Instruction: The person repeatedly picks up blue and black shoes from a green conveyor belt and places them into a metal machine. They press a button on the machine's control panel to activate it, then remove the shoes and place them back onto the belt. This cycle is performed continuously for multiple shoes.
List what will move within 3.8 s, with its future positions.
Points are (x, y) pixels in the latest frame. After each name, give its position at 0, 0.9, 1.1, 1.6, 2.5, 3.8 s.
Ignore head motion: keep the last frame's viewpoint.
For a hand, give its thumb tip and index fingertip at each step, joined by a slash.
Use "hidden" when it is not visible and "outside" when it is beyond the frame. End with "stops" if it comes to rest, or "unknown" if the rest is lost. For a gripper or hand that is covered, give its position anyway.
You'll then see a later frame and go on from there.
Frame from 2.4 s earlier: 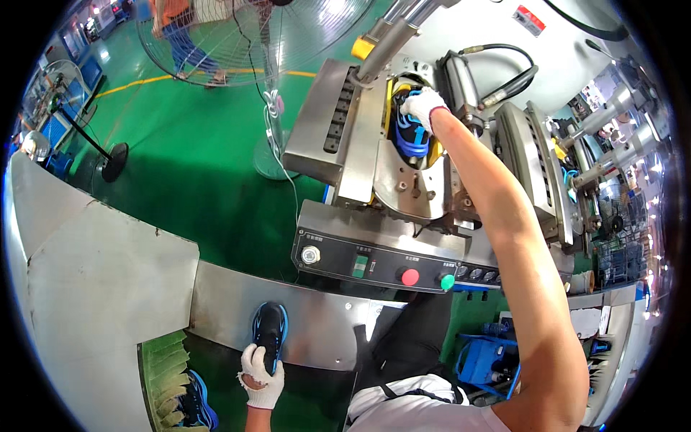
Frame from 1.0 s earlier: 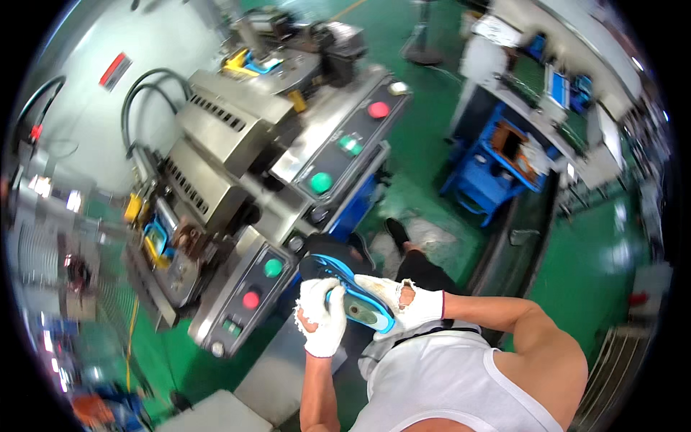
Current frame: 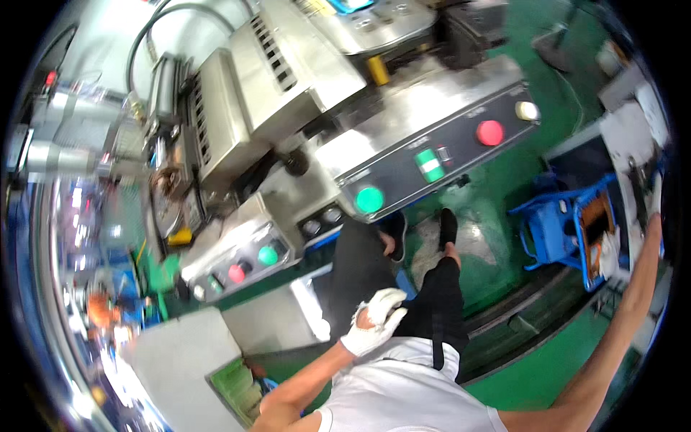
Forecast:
blue and black shoe: (351, 4) (351, 4) (351, 4) (351, 4) (351, 4) (333, 201)
blue and black shoe: hidden (341, 431) (341, 430) (327, 392) (383, 291) (502, 205)
left hand: (400, 310)/(400, 295) outside outside (323, 398)/(320, 402) (315, 276)/(283, 234) (300, 211)/(307, 193)
right hand: (651, 172)/(655, 176) (440, 223)/(449, 190) (428, 219)/(428, 187) (357, 278)/(341, 246) (396, 319)/(403, 290) (506, 243)/(520, 223)

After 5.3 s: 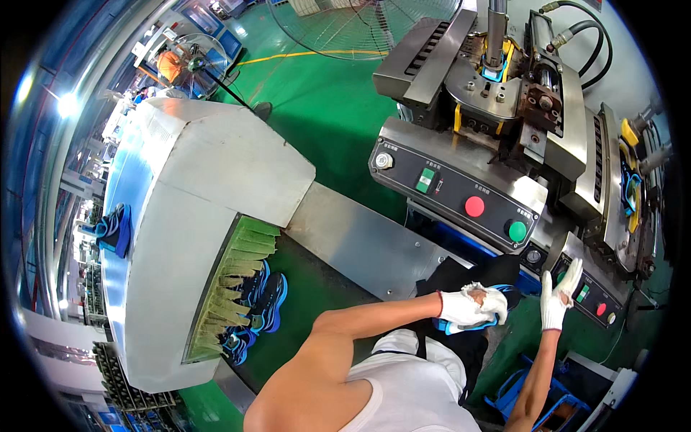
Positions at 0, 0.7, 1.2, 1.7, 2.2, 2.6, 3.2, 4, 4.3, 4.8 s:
blue and black shoe: (494, 65) (494, 65) (494, 65) (494, 65) (494, 65) (494, 65) (494, 65) (475, 99) (488, 76) (375, 194)
blue and black shoe: (480, 308) outside hidden hidden hidden hidden hidden hidden hidden hidden
blue and black shoe: (270, 302) (270, 302) (270, 302) (270, 302) (270, 302) (273, 309) (442, 275) (547, 307) (529, 320) (539, 209)
left hand: (491, 324)/(496, 324) outside (488, 389)/(509, 385) (414, 292)/(411, 287) (264, 302)/(249, 295) (279, 316)/(264, 309) (429, 252)/(440, 206) (486, 93)/(478, 72) (485, 64)/(474, 41) (351, 214)/(346, 193)
right hand: (549, 276)/(576, 262) (512, 426)/outside unknown

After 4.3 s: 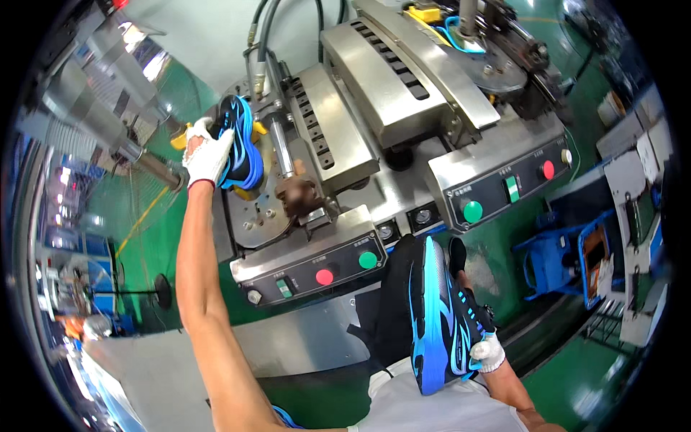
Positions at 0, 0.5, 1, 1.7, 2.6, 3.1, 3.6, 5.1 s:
blue and black shoe: (235, 146) (249, 336) (276, 351) (275, 349) (373, 345) (618, 297) (659, 212) hidden
blue and black shoe: (445, 315) (349, 246) (265, 142) (265, 144) (224, 146) stops
left hand: (227, 136)/(206, 124) (253, 352)/(233, 346) (298, 365)/(282, 359) (295, 357)/(277, 351) (342, 331)/(341, 328) (550, 354)/(582, 329) (419, 330)/(421, 311) outside
right hand: (465, 354)/(451, 306) (394, 277)/(389, 267) (245, 136)/(254, 129) (249, 150)/(268, 129) (393, 376)/(384, 321) (588, 307)/(599, 298) (648, 204)/(651, 217) (471, 243)/(471, 218)

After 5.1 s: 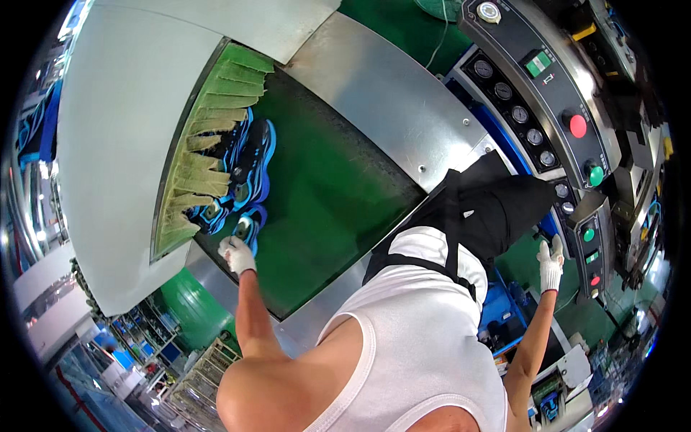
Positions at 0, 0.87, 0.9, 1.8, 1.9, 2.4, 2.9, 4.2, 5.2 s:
blue and black shoe: hidden hidden hidden (658, 216) hidden (569, 250) (559, 226) outside hidden
blue and black shoe: (248, 230) (562, 268) (562, 283) (553, 306) (559, 310) (661, 243) (650, 210) hidden hidden
left hand: (234, 235)/(229, 237) (584, 289)/(610, 290) (597, 285)/(621, 288) unknown
right hand: (545, 244)/(557, 236) (533, 265)/(538, 259) (534, 276)/(537, 269) (520, 316)/(508, 319) (525, 316)/(518, 319) (656, 253)/(649, 258) (648, 200)/(648, 210) (499, 407)/(492, 411) (498, 328)/(496, 337)

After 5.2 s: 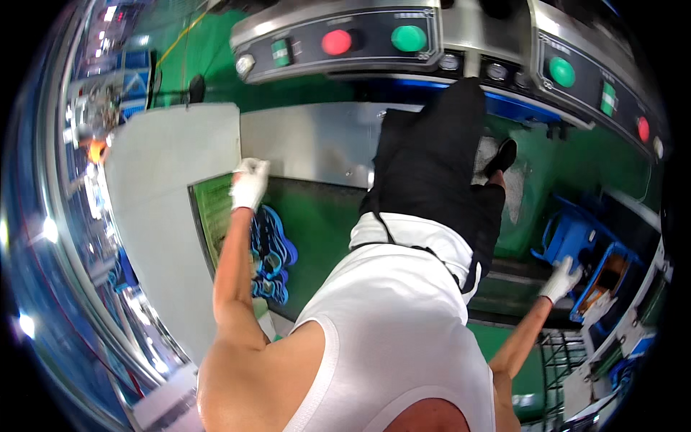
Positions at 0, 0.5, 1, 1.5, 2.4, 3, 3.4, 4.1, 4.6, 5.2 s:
blue and black shoe: outside outside outside outside (222, 44) (276, 147) (276, 146) (287, 152) (402, 168) (644, 325)
blue and black shoe: (274, 238) (284, 238) (343, 146) (478, 152) (456, 55) outside outside outside stops
left hand: (270, 161)/(263, 164) (289, 237)/(273, 240) (323, 192)/(312, 140) outside (219, 75)/(197, 62) (300, 171)/(283, 159) (299, 172)/(283, 161) (292, 164)/(287, 154) (388, 141)/(387, 138) (539, 303)/(571, 308)
right hand: (571, 260)/(578, 269) (553, 195)/(568, 189) (384, 127)/(363, 134) (496, 134)/(482, 106) (473, 115)/(484, 115) outside outside (371, 80)/(369, 30) (393, 225)/(425, 155) (638, 305)/(635, 316)

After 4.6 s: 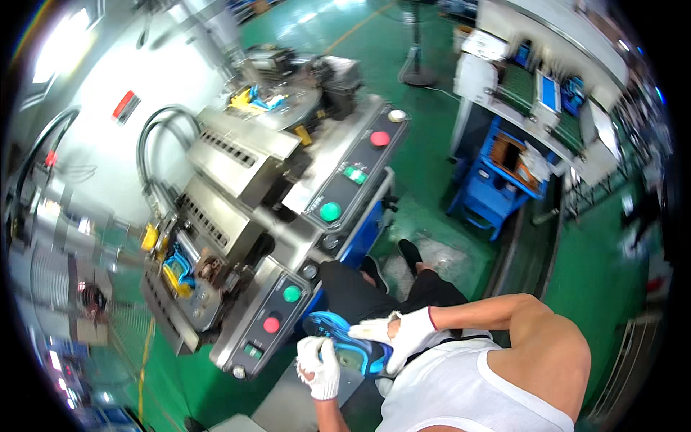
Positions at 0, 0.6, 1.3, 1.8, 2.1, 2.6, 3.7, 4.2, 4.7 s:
blue and black shoe: (345, 343) (521, 112) hidden hidden hidden hidden hidden hidden (462, 51)
blue and black shoe: (259, 102) (259, 102) hidden hidden hidden hidden (285, 119) (278, 105) (339, 283)
blue and black shoe: outside outside outside outside outside outside (411, 195) (410, 193) (318, 117)
left hand: (328, 343)/(326, 343) (477, 262)/(482, 232) (357, 328)/(350, 324) outside outside outside (264, 121)/(247, 117) (243, 107)/(231, 100) (345, 305)/(344, 283)
right hand: (386, 366)/(351, 325) (505, 131)/(517, 126) (472, 148)/(486, 135) (395, 247)/(390, 222) (370, 239)/(357, 216) (352, 353)/(325, 338) (437, 250)/(431, 239) (441, 249)/(456, 255) (323, 116)/(331, 111)

